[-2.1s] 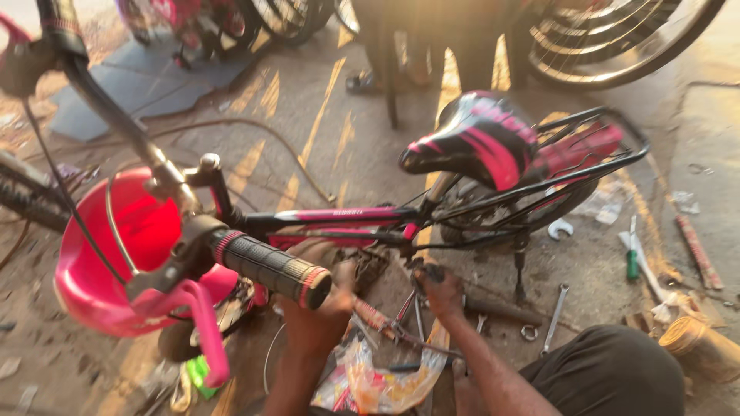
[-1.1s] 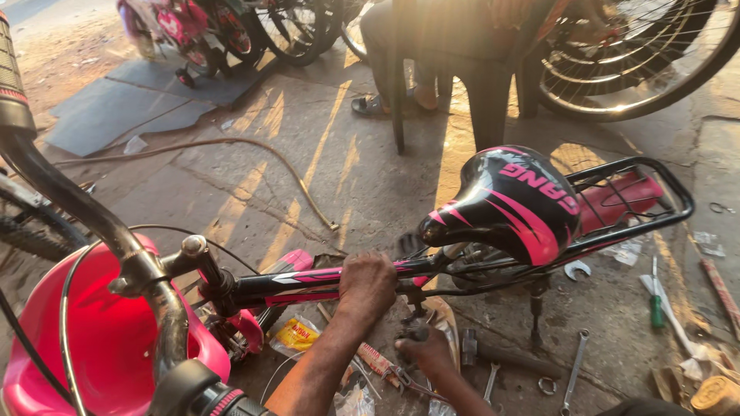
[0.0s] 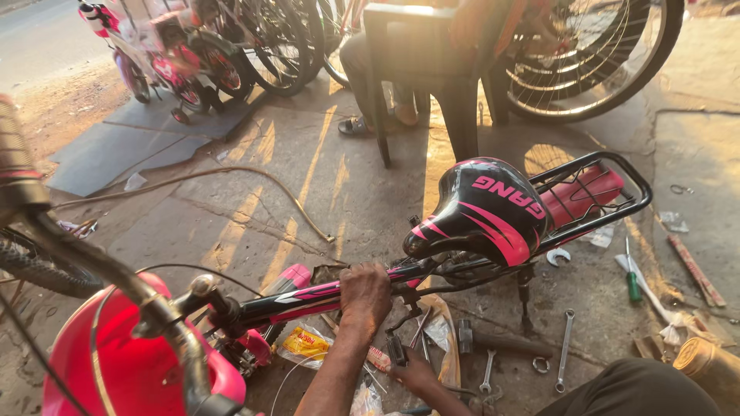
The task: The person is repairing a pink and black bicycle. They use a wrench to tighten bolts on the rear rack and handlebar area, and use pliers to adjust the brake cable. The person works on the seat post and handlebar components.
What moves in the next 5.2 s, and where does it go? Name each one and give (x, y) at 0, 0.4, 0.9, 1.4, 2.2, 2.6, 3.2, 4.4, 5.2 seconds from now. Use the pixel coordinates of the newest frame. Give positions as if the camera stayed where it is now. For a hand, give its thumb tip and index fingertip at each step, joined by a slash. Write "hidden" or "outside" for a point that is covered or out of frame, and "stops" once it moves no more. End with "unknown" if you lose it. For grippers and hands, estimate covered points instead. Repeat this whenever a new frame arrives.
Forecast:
pink and black bicycle: (364, 289) (364, 292) (366, 289) (365, 290) (353, 303) (348, 280) (364, 293) (368, 298) (369, 300)
left hand: (378, 284)/(374, 276) (376, 287)/(373, 280) (385, 291)/(379, 282) (392, 288)/(380, 280) (376, 297)/(372, 287) (376, 278)/(368, 271) (396, 288)/(380, 279) (401, 291)/(385, 290) (404, 295)/(385, 292)
right hand: (389, 372)/(396, 351) (391, 387)/(395, 361) (392, 360)/(397, 348) (392, 361)/(395, 354) (405, 355)/(410, 344) (393, 337)/(397, 327) (403, 349)/(387, 338) (453, 331)/(453, 328) (448, 333)/(459, 320)

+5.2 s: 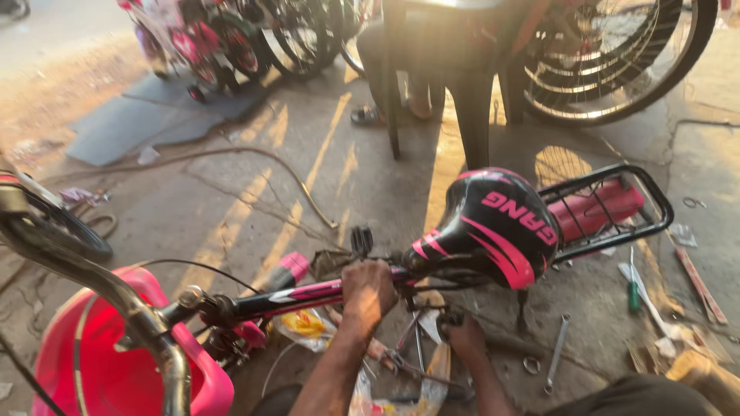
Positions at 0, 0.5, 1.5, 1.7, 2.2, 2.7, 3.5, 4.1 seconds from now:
right hand: (443, 325)/(456, 313) (410, 341)/(422, 323) (404, 338)/(415, 326) (440, 324)/(442, 320) (381, 347)/(384, 341) (388, 345)/(400, 334) (438, 329)/(428, 330) (385, 346)/(383, 343)

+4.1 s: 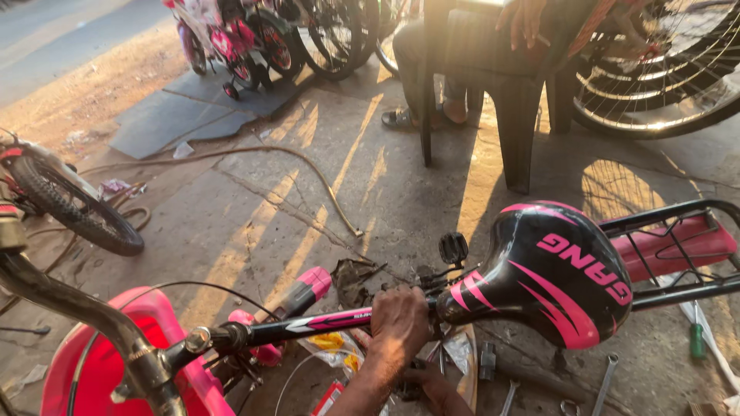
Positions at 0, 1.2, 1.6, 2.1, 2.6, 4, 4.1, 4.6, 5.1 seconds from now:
pink and black bicycle: (395, 314) (393, 306) (394, 304) (386, 307) (388, 305) (392, 298) stops
left hand: (427, 305)/(412, 306) (424, 309)/(412, 298) (426, 311)/(412, 299) (420, 306)/(403, 297) (429, 302)/(407, 294) (428, 300)/(409, 291) stops
right hand: (400, 372)/(397, 367) (452, 353)/(447, 353) (404, 365)/(401, 358) (442, 359)/(433, 358) (455, 359)/(445, 355) (452, 357)/(443, 349) (416, 365)/(411, 355) (394, 362)/(400, 357) (409, 345)/(419, 345)

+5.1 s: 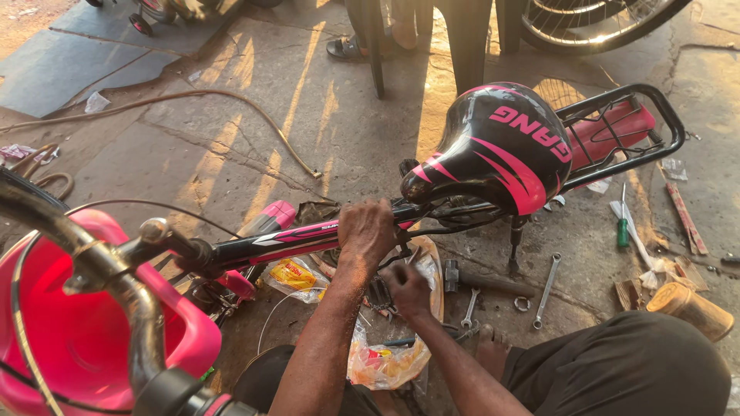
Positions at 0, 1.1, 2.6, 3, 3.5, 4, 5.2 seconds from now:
pink and black bicycle: (364, 229) (335, 218) (361, 208) (357, 207) (395, 203) (394, 207) (392, 201)
left hand: (402, 232)/(380, 217) (350, 259)/(312, 231) (250, 263)/(234, 258) (261, 275)/(245, 262) (319, 284)/(295, 269) (265, 265)/(257, 253) (250, 283)/(244, 265)
right hand: (381, 274)/(391, 274) (360, 231)/(360, 193) (393, 206)/(383, 179) (380, 212)/(380, 181) (344, 202)/(346, 170) (351, 211)/(346, 182) (307, 156)/(302, 159)

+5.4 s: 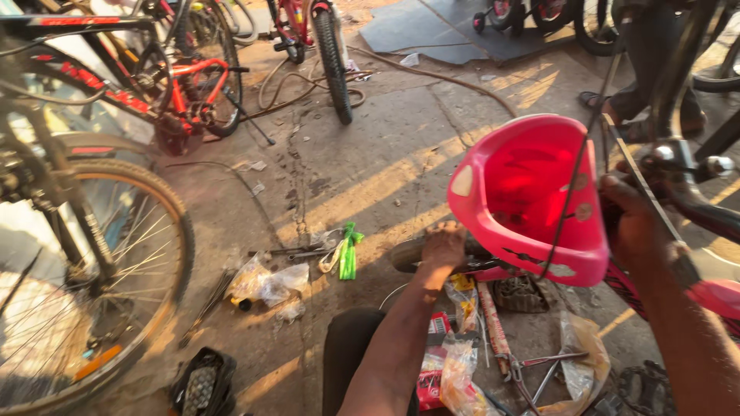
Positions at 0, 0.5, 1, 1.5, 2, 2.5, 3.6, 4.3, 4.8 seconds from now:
pink and black bicycle: (647, 289) (660, 305) (669, 308) (672, 312) (675, 309) (668, 283) (560, 249) (513, 235) (519, 242)
left hand: (457, 239)/(460, 234) (474, 264)/(479, 251) (492, 273)/(493, 252) (492, 272)/(493, 256) (480, 256)/(484, 237) (457, 239)/(452, 205) (456, 215)/(441, 226) (392, 179)/(381, 183) (494, 230)/(492, 219)
right hand: (611, 180)/(615, 169) (704, 205)/(710, 222) (712, 219)/(701, 236) (712, 218)/(708, 228) (679, 218)/(681, 210) (613, 209)/(610, 216) (558, 246)/(569, 223) (535, 245)/(542, 221) (557, 261)/(548, 227)

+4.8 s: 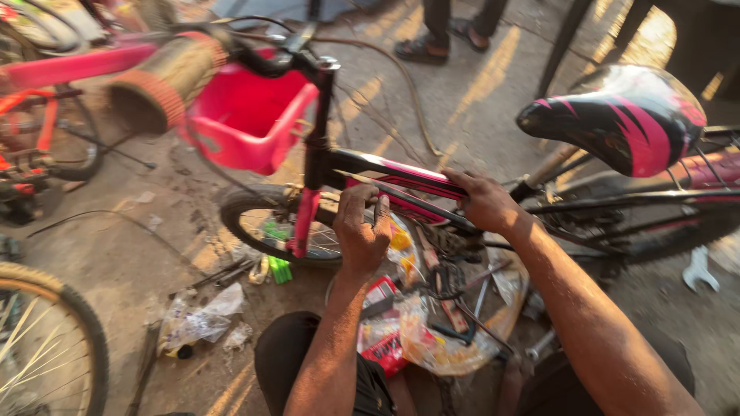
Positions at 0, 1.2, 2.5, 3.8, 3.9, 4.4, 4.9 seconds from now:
pink and black bicycle: (422, 196) (454, 210) (454, 213) (446, 201) (442, 202) (436, 206) (436, 208)
clear plastic bag with yellow print: (451, 341) (451, 341) (451, 341) (433, 325) (446, 324) (449, 325) (453, 348)
left hand: (383, 202)/(376, 192) (456, 214)/(440, 190) (462, 213)/(448, 192) (469, 210)/(453, 189) (465, 212)/(451, 191) (458, 213)/(447, 187) (465, 214)/(451, 192)
right hand: (462, 203)/(443, 172) (491, 265)/(476, 250) (448, 298)/(460, 291) (432, 327)/(420, 315) (413, 311)/(400, 296) (408, 284)/(411, 263) (432, 344)/(431, 334)

